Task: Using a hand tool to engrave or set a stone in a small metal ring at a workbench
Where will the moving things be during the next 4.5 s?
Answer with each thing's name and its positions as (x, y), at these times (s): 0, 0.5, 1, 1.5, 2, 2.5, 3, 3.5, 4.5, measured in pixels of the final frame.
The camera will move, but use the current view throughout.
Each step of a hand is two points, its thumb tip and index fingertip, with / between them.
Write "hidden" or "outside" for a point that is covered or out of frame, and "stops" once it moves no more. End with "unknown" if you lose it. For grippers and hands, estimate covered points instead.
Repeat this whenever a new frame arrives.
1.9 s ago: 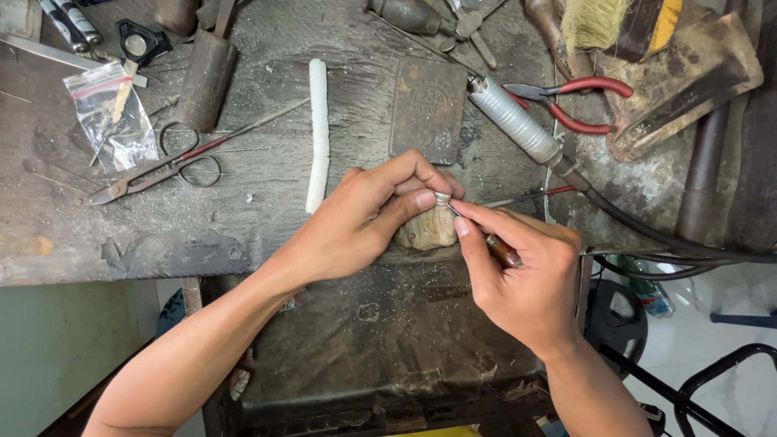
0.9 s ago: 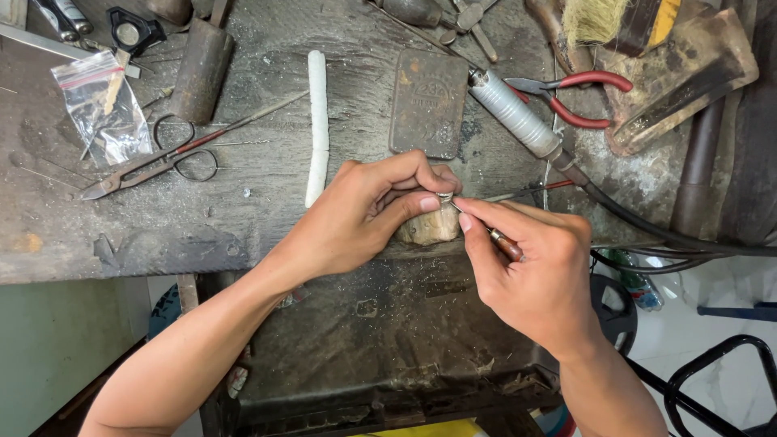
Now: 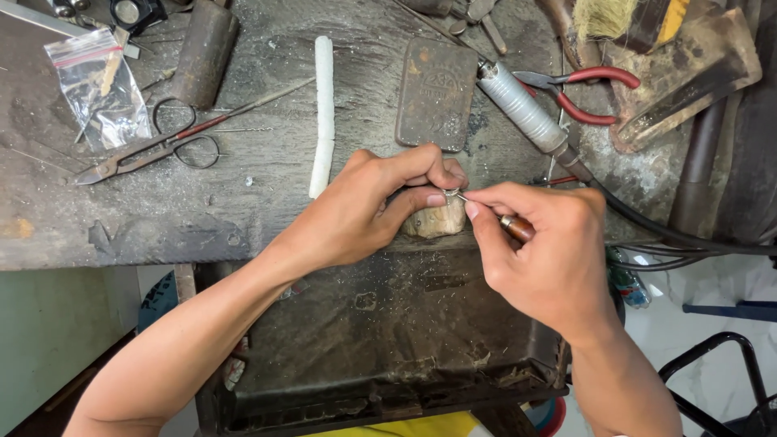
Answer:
left hand: (443, 193)/(439, 194) (447, 198)/(436, 197) (444, 196)/(432, 193) (445, 197)/(434, 194) (446, 197)/(434, 197) (445, 191)/(428, 190) (445, 184)/(451, 183) (446, 190)/(450, 186) (436, 189)/(433, 194)

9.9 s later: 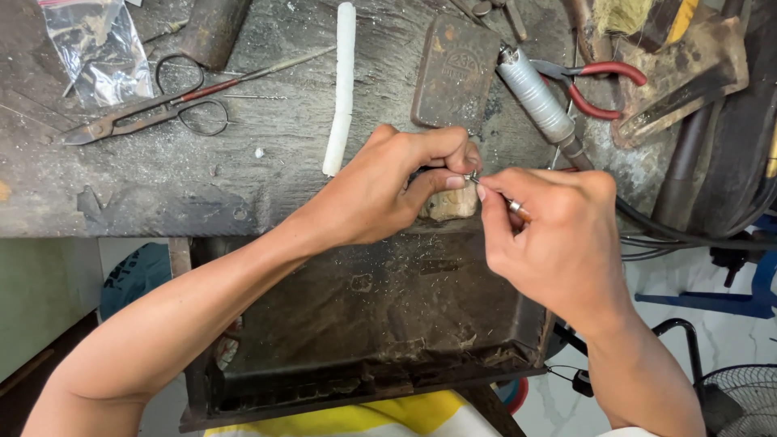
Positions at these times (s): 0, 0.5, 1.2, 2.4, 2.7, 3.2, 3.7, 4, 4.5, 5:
small silver ring: (470, 177) (468, 179) (468, 181) (473, 162) (477, 159) (476, 158) (485, 173) (484, 170) (490, 177) (489, 176)
wooden-handled engraving tool: (514, 206) (504, 220) (511, 205) (525, 204) (525, 202) (519, 204) (536, 209) stops
left hand: (460, 176)/(442, 178) (456, 178)/(437, 182) (457, 183)/(440, 190) (467, 162)/(484, 159) (473, 147)/(489, 154) (469, 152)/(493, 146) (486, 183)/(502, 162) (478, 183)/(504, 159) (483, 179)/(484, 181) (482, 180)/(475, 183)
right hand: (490, 188)/(487, 201) (485, 189)/(507, 233) (495, 183)/(471, 198) (496, 183)/(482, 173) (497, 180)/(484, 174) (490, 183)/(479, 174) (513, 182)/(499, 171) (508, 187)/(495, 176) stops

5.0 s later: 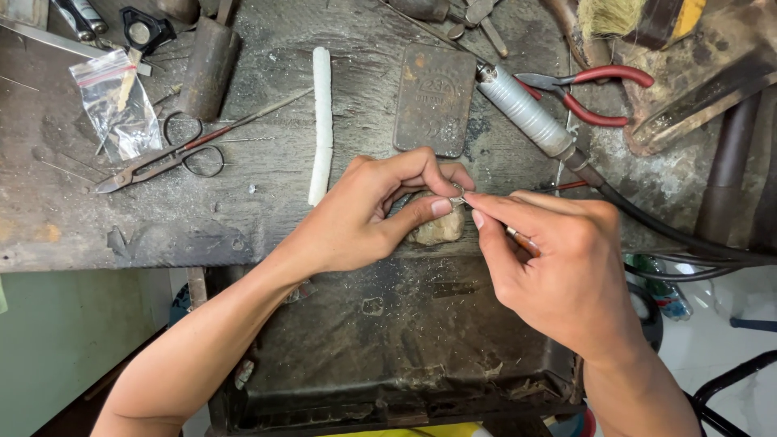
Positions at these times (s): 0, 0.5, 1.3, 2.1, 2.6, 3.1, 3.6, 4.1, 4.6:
right hand: (480, 208)/(466, 198) (477, 210)/(475, 220) (484, 202)/(464, 208) (476, 212)/(462, 204) (476, 208)/(460, 206) (477, 210)/(464, 208) (474, 212)/(465, 215) (473, 208)/(462, 211) (482, 215)/(485, 249)

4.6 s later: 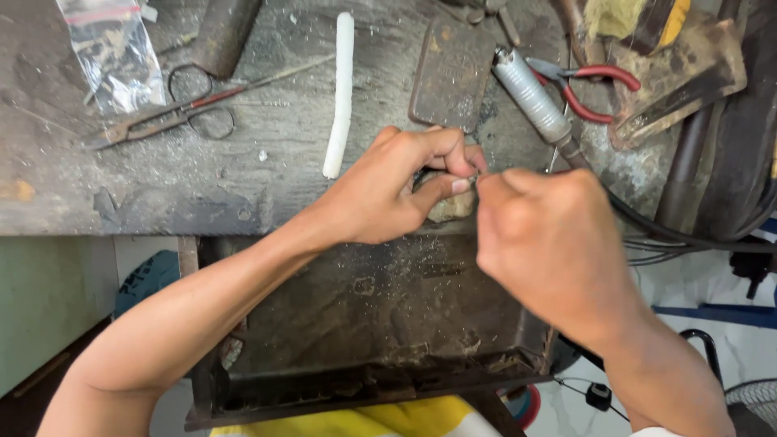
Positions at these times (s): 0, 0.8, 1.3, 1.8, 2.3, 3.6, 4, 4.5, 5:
left hand: (463, 183)/(456, 190) (466, 181)/(457, 181) (468, 183)/(453, 184) (461, 181)/(455, 187) (452, 186)/(455, 193) (463, 181)/(482, 170) (469, 177)/(485, 166) (480, 182)/(492, 173) (478, 175)/(485, 172)
right hand: (500, 192)/(502, 223) (494, 187)/(483, 182) (491, 186)/(483, 183) (492, 188)/(485, 188) (496, 193)/(499, 222) (493, 194)/(484, 182) stops

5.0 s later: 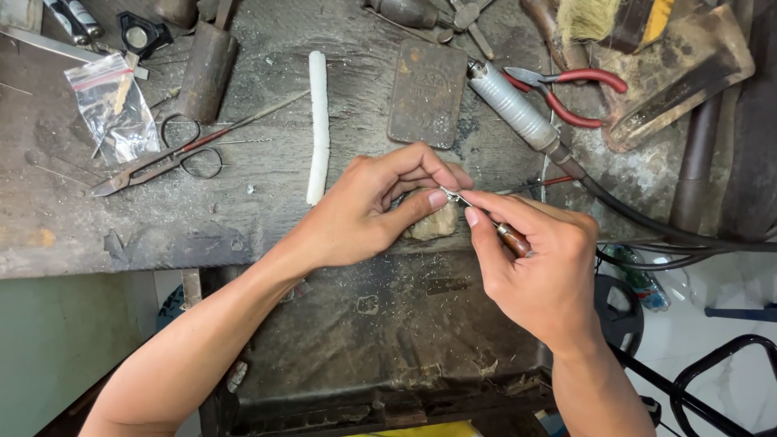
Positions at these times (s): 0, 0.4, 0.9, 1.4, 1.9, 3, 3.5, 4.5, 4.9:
left hand: (447, 195)/(455, 191) (448, 202)/(456, 189) (446, 199)/(446, 198) (446, 198)/(442, 199) (444, 198)/(434, 205) (443, 199)/(438, 206) (444, 202)/(435, 207) (445, 203)/(435, 199) (446, 201)/(436, 200)
right hand: (476, 207)/(465, 200) (473, 207)/(459, 197) (474, 204)/(459, 199) (471, 206)/(463, 202) (472, 207)/(468, 207) (470, 199)/(466, 210) (469, 199)/(482, 240) (471, 202)/(460, 199) (469, 201)/(458, 196)

